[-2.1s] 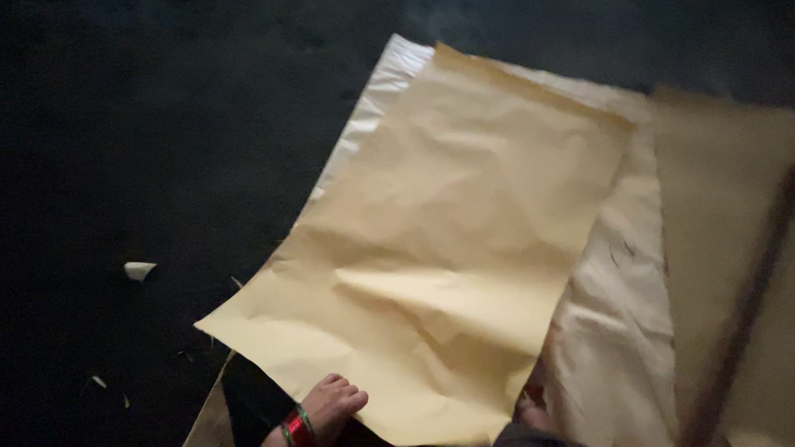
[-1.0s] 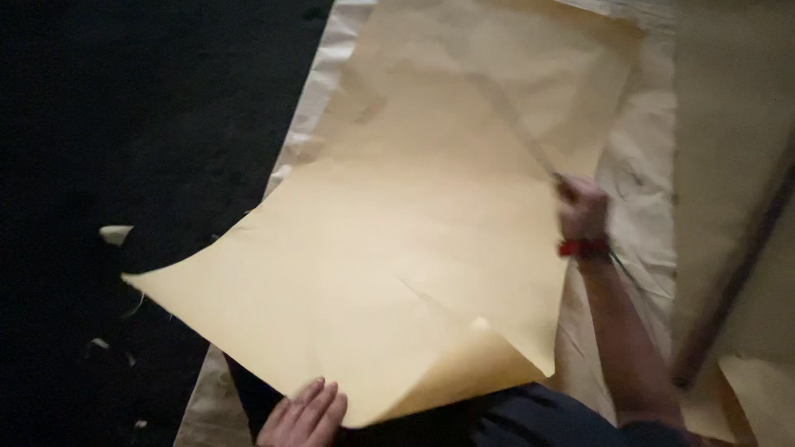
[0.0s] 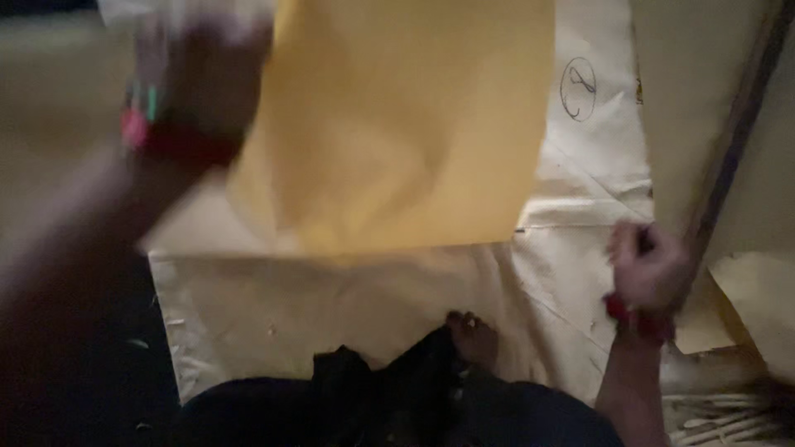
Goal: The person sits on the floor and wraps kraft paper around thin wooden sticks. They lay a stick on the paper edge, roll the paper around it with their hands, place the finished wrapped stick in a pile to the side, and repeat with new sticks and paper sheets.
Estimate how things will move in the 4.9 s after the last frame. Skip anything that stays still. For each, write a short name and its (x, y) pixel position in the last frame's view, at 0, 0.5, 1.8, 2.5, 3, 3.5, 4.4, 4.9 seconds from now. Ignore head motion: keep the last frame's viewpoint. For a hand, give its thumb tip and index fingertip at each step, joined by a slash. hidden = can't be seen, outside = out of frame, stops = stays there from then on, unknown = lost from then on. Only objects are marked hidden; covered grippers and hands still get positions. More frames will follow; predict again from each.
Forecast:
kraft paper sheet: (343, 165) (362, 93) (380, 157) (376, 173) (394, 147) (376, 174) (353, 147) (343, 179)
thin metal rod: hidden hidden (391, 255) (400, 259) (407, 245) (383, 260) (373, 252) (360, 263)
right hand: (612, 226)/(604, 232) (410, 274)/(424, 236) (447, 251)/(455, 239) (501, 236)/(513, 222) (512, 219)/(545, 206) (391, 263)/(388, 254) (383, 254)/(371, 243) (456, 236)/(455, 228)

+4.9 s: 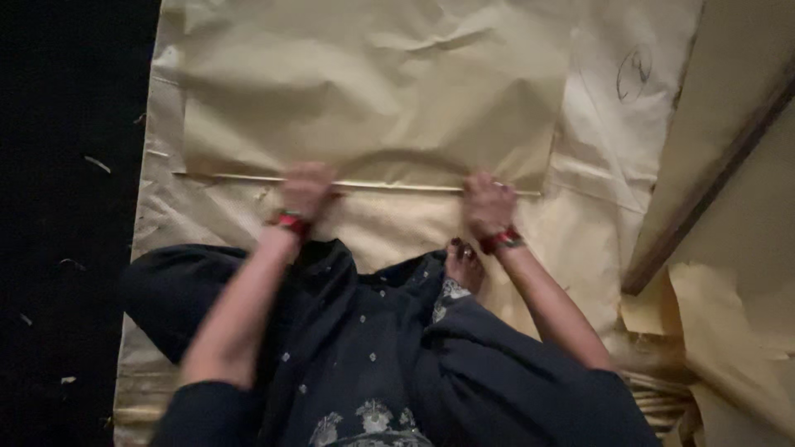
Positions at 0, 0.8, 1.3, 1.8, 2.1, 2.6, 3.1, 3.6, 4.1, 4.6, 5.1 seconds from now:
kraft paper sheet: (373, 93) (382, 103) (387, 105) (392, 115) (387, 106) (398, 111) (384, 111) (401, 132) (392, 98) (396, 131) (403, 151)
thin metal rod: (358, 185) (368, 180) (372, 178) (371, 172) (371, 163) (384, 203) (374, 184) (388, 215) (380, 168) (367, 194) (381, 221)
left hand: (340, 189)/(334, 174) (268, 177)/(263, 174) (291, 177)/(261, 158) (294, 153)/(250, 132) (350, 157)/(346, 145) (371, 205)/(368, 193) (375, 193)/(364, 183) (379, 213)/(376, 204) (386, 168)/(383, 160) (386, 200)/(382, 193) (393, 216)/(396, 201)
right hand: (458, 191)/(460, 183) (507, 194)/(506, 194) (467, 195)/(513, 176) (463, 162)/(518, 152) (466, 141)/(520, 131) (418, 196)/(453, 155) (410, 126)/(443, 94) (417, 196)/(447, 170) (411, 109)/(444, 74) (421, 144)/(459, 119) (420, 201)/(452, 179)

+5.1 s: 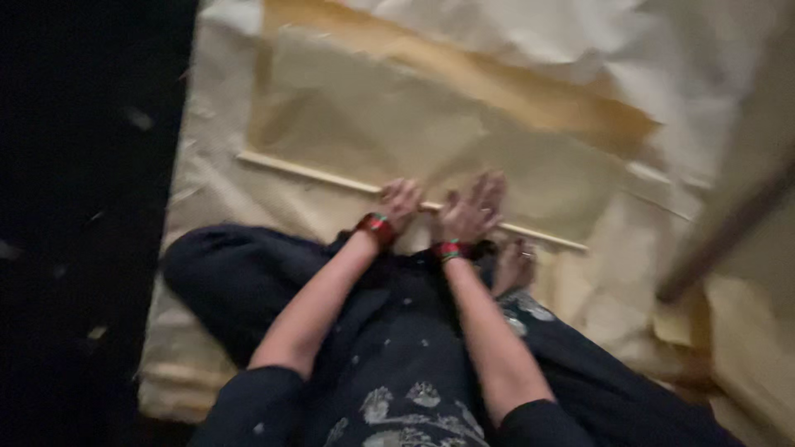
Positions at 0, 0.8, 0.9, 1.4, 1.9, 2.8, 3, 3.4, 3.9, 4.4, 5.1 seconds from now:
kraft paper sheet: (441, 130) (446, 139) (444, 130) (435, 168) (444, 161) (428, 161) (419, 159) (420, 135) (428, 97) (387, 175) (373, 169)
thin metal rod: (410, 201) (428, 189) (427, 178) (423, 197) (439, 175) (423, 176) (415, 168) (417, 137) (424, 98) (383, 175) (369, 169)
left hand: (423, 196)/(427, 182) (434, 194)/(433, 178) (435, 184)/(434, 171) (432, 189)/(434, 178) (313, 146)/(274, 138) (372, 154)/(345, 119) (372, 136)/(347, 102) (398, 90)/(375, 47) (421, 102)/(416, 89) (378, 174)/(369, 160) (374, 167)/(363, 153)
right hand: (453, 184)/(489, 164) (460, 162)/(496, 141) (464, 135)/(505, 115) (467, 170)/(509, 152) (479, 122)/(525, 104) (468, 128)/(515, 110) (455, 138)/(499, 113) (456, 90)/(508, 63) (464, 39)/outside (460, 157)/(494, 136) (481, 165)/(514, 139)

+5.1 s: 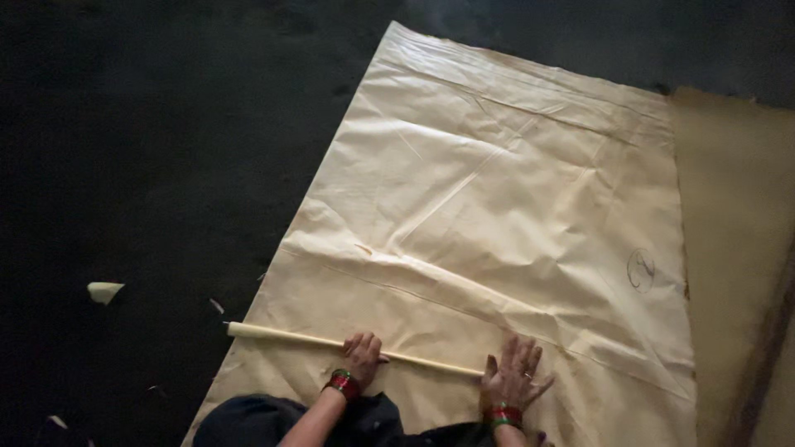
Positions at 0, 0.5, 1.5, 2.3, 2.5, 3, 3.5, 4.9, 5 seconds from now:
kraft paper sheet: (391, 355) (389, 315) (413, 338) (426, 332) (430, 321) (437, 290) (443, 262) (431, 285) (434, 282)
thin metal rod: (388, 355) (385, 314) (411, 337) (423, 331) (426, 320) (435, 290) (441, 261) (429, 286) (431, 282)
left hand: (392, 354)/(382, 341) (392, 320)/(394, 310) (420, 332)/(420, 309) (430, 285)/(416, 255) (426, 287)/(414, 258) (435, 256)/(420, 226) (418, 250)/(416, 244) (402, 259)/(383, 231) (402, 248)/(383, 220)
right hand: (487, 352)/(512, 328) (492, 292)/(518, 272) (466, 309)/(499, 290) (453, 311)/(479, 290) (455, 287)/(482, 267) (452, 261)/(480, 243) (453, 228)/(480, 205) (418, 253)/(442, 230) (420, 244)/(446, 223)

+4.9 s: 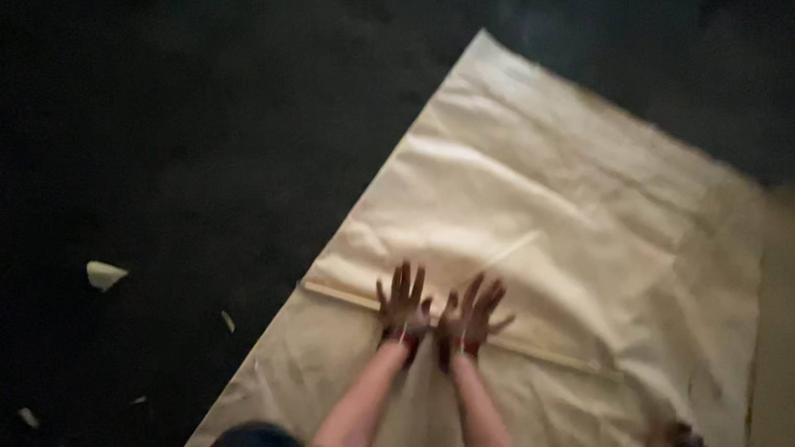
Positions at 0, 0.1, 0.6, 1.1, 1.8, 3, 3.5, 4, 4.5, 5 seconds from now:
kraft paper sheet: (460, 332) (463, 328) (468, 289) (442, 426) (465, 336) (403, 353) (416, 389) (404, 382) (411, 382) (442, 387)
thin metal rod: (457, 332) (460, 328) (466, 289) (440, 426) (463, 336) (399, 351) (412, 387) (401, 380) (408, 381) (437, 389)
left hand: (432, 292)/(420, 258) (434, 280)/(423, 246) (428, 279)/(433, 264) (406, 407)/(404, 378) (450, 281)/(441, 247) (377, 342)/(376, 327) (391, 370)/(385, 360) (391, 372)/(392, 370) (399, 369)/(399, 371) (426, 390)/(440, 372)
right hand: (452, 292)/(485, 273) (456, 282)/(491, 266) (461, 242)/(496, 223) (432, 392)/(464, 371) (463, 301)/(501, 285) (512, 340)/(550, 330) (502, 384)/(544, 370) (499, 382)/(539, 368) (471, 426)/(468, 410) (496, 411)/(491, 407)

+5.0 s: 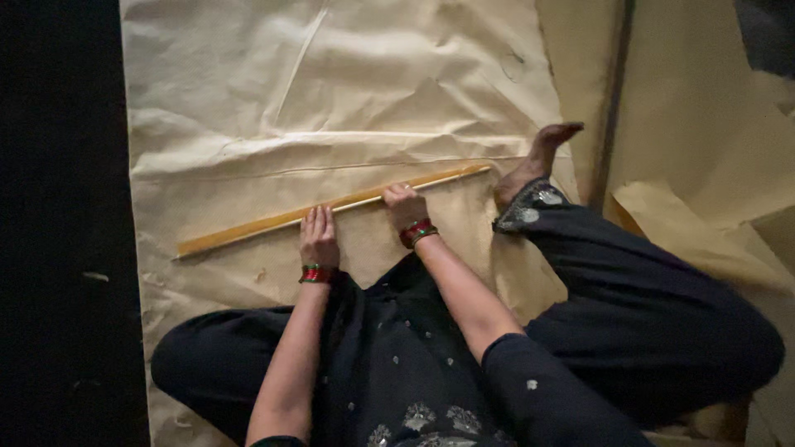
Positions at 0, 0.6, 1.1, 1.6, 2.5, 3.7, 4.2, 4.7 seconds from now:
kraft paper sheet: (335, 209) (329, 198) (325, 190) (336, 184) (358, 199) (364, 183) stops
thin metal rod: (333, 212) (327, 202) (324, 194) (336, 198) (358, 204) (364, 188) stops
left hand: (330, 222)/(330, 201) (314, 217)/(313, 199) (314, 210)/(310, 192) (309, 213)/(306, 190) (363, 210)/(353, 190) (387, 196)/(377, 176) stops
right hand: (381, 192)/(377, 193) outside (527, 326)/(557, 315) (622, 302)/(623, 299) (357, 199)/(316, 211) (260, 187)/(235, 209) (267, 184)/(245, 201) (311, 183)/(286, 203)

